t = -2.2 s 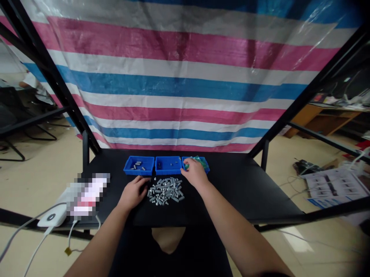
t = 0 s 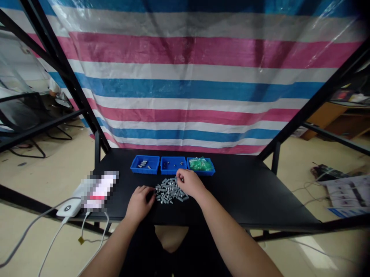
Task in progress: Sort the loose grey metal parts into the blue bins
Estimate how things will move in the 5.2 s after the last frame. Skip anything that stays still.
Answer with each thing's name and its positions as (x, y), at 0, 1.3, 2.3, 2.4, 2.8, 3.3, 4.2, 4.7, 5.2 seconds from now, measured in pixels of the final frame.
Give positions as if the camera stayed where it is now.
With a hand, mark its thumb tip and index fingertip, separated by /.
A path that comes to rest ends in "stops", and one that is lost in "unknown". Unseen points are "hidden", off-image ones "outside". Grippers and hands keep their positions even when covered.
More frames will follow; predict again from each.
left hand: (154, 194)/(155, 192) (153, 199)/(155, 196) (157, 202)/(161, 200) (158, 202)/(161, 200) (157, 202)/(159, 201) (157, 199)/(158, 200) (156, 200)/(158, 198) (144, 170)/(144, 166) (153, 193)/(154, 190)
right hand: (179, 180)/(176, 179) (170, 180)/(169, 177) (177, 182)/(176, 178) (174, 194)/(172, 192) (174, 200)/(172, 200) (189, 186)/(185, 183) (188, 178)/(185, 177) (190, 194)/(188, 193) (174, 176)/(174, 172)

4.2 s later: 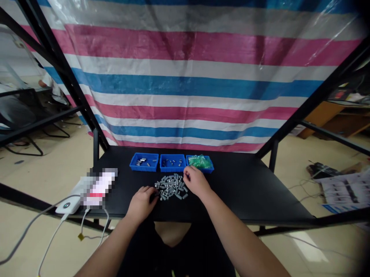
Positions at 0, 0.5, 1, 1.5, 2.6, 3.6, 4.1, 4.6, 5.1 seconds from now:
left hand: (155, 197)/(157, 195) (143, 167)/(143, 163) (152, 190)/(154, 187) (156, 184)/(158, 184) (156, 193)/(157, 189) (155, 189)/(159, 187) (163, 168)/(164, 163) (157, 197)/(161, 195) (158, 197)/(160, 197)
right hand: (187, 175)/(184, 175) (189, 191)/(187, 190) (173, 173)/(173, 170) (182, 192)/(178, 187) (166, 172)/(164, 171) (184, 185)/(182, 186) (175, 200)/(172, 197) (174, 202)/(172, 199) (183, 176)/(180, 173)

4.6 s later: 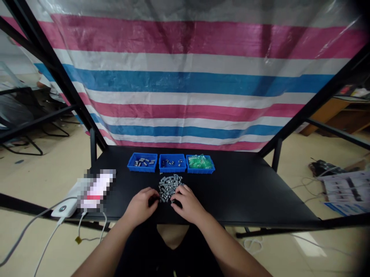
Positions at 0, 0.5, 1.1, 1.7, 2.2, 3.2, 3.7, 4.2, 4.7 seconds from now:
small shiny metal part: hidden hidden hidden hidden hidden (182, 188) (190, 186) hidden hidden
left hand: (156, 199)/(160, 197) (157, 199)/(159, 199) (154, 182)/(159, 179) (158, 179)/(159, 179) (159, 165)/(161, 164) (157, 190)/(161, 189) stops
right hand: (173, 205)/(171, 201) (182, 177)/(179, 174) (182, 197)/(179, 196) (168, 173)/(166, 173) (165, 177)/(164, 177) (186, 189)/(182, 188) (191, 187)/(191, 187) (189, 184)/(190, 185) (188, 185)/(190, 186)

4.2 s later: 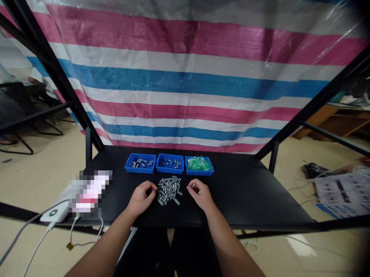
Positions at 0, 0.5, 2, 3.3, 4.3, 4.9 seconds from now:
right hand: (188, 187)/(190, 188) (187, 187)/(189, 188) (182, 194)/(184, 191) (183, 187)/(179, 184) (164, 178)/(160, 170) (183, 185)/(179, 180)

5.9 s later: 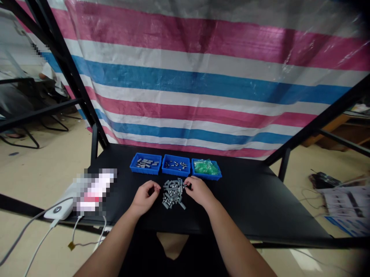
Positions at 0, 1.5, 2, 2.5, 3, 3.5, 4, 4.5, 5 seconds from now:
small grey metal part: hidden hidden hidden (181, 187) (176, 180) hidden hidden hidden hidden
right hand: (187, 189)/(185, 186) (187, 181)/(185, 179) (186, 176)/(185, 170) (183, 191)/(182, 189) (176, 184)/(174, 183) (184, 192)/(183, 190) (191, 211)/(187, 210) (176, 185)/(176, 183) (187, 207)/(183, 205)

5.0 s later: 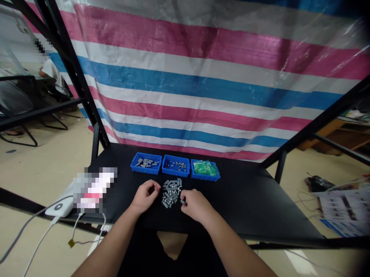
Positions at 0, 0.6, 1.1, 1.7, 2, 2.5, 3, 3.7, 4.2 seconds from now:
right hand: (186, 206)/(182, 204) (169, 181)/(167, 176) (183, 200)/(182, 199) (182, 191)/(180, 189) (183, 195)/(181, 193) (184, 179)/(186, 179) (185, 194)/(181, 190) (183, 190)/(179, 186) (185, 190)/(183, 191)

